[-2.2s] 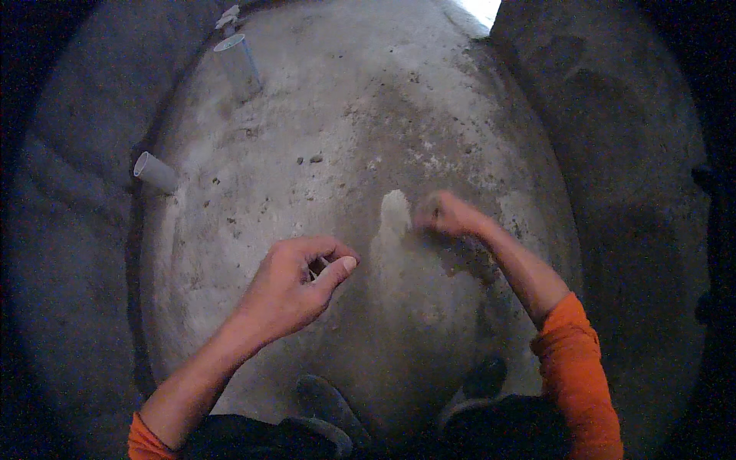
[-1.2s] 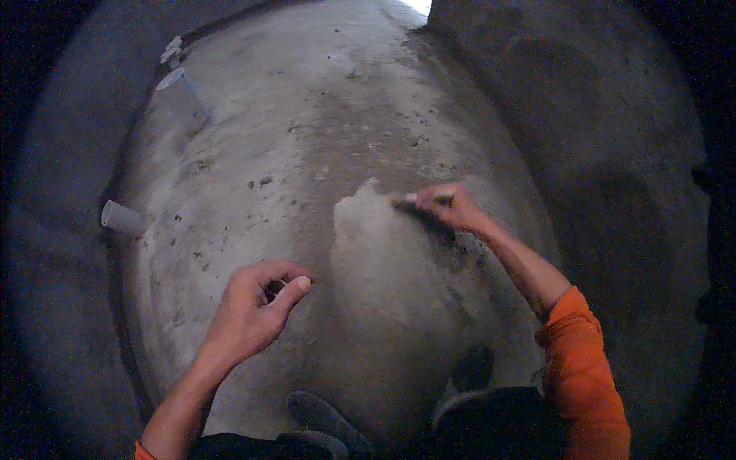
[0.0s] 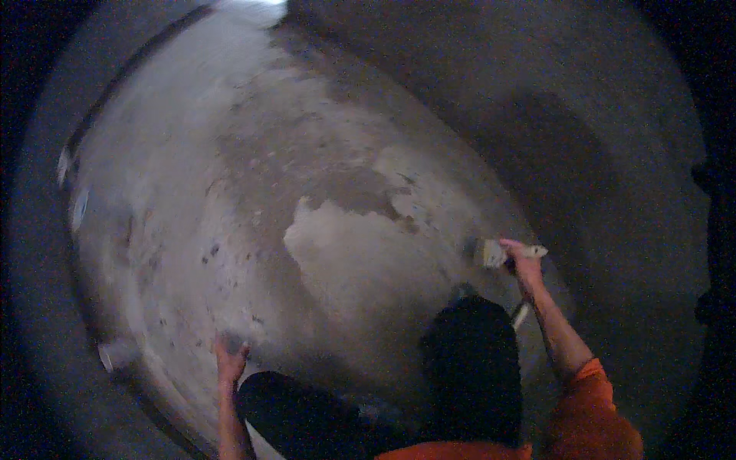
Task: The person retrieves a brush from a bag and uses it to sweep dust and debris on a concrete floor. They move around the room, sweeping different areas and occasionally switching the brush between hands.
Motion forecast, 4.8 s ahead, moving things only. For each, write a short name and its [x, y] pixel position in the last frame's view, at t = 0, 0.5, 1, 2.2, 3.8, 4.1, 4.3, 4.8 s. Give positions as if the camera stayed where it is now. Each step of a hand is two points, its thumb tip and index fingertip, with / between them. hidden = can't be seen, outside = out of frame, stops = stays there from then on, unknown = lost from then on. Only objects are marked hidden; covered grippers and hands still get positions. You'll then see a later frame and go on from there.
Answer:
paintbrush with pale wooden handle: [497, 253] [423, 289] [370, 210] [403, 193] [401, 151] [432, 186] [376, 131] [381, 126]
left hand: [243, 345]/[219, 332] [227, 357]/[223, 349] [226, 360]/[227, 354] [226, 349]/[228, 348] [210, 361]/[211, 355] [212, 360]/[211, 355] [211, 366]/[209, 359] [199, 367]/[202, 361]
right hand: [502, 252]/[497, 249] [425, 300]/[426, 291] [370, 225]/[373, 215] [414, 205]/[413, 198] [407, 158]/[409, 150] [428, 191]/[434, 187] [378, 141]/[383, 138] [383, 125]/[387, 126]

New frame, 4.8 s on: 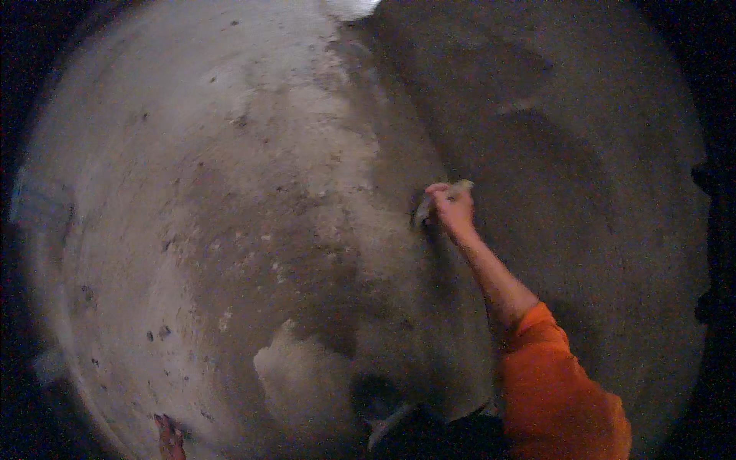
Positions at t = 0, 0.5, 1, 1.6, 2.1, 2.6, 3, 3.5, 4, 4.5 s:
paintbrush with pale wooden handle: [435, 200] [423, 154] [421, 155] [429, 183] [392, 181] [376, 139] [406, 141] [367, 137] [389, 182] [375, 163]
left hand: [168, 430]/[165, 417] outside outside outside outside outside outside outside stops
right hand: [439, 202]/[440, 202] [419, 149]/[423, 147] [412, 148]/[425, 146] [401, 173]/[408, 163] [391, 177]/[402, 166] [362, 151]/[377, 139] [385, 137]/[394, 133] [364, 132]/[371, 126] [385, 197]/[400, 188] [374, 170]/[381, 163]

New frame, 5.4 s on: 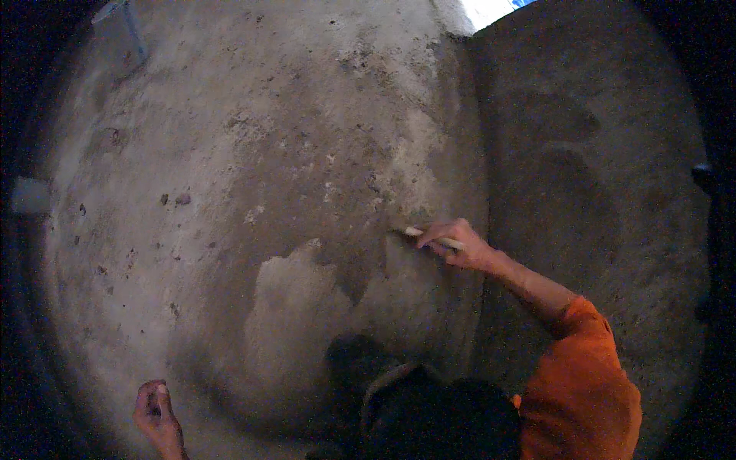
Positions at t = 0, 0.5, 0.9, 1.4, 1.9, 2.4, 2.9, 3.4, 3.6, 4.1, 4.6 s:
paintbrush with pale wooden handle: [421, 235] [404, 239] [408, 233] [423, 244] [408, 152] [400, 213] [372, 292] [377, 291] [385, 178] [330, 293] [309, 320]
right hand: [438, 280]/[421, 270] [424, 253]/[408, 253] [425, 236]/[411, 236] [441, 219]/[428, 221] [426, 183]/[419, 183] [417, 234]/[408, 235] [395, 294]/[382, 291] [396, 275]/[387, 279] [398, 217]/[391, 219] [353, 287]/[338, 288] [336, 310]/[325, 309]

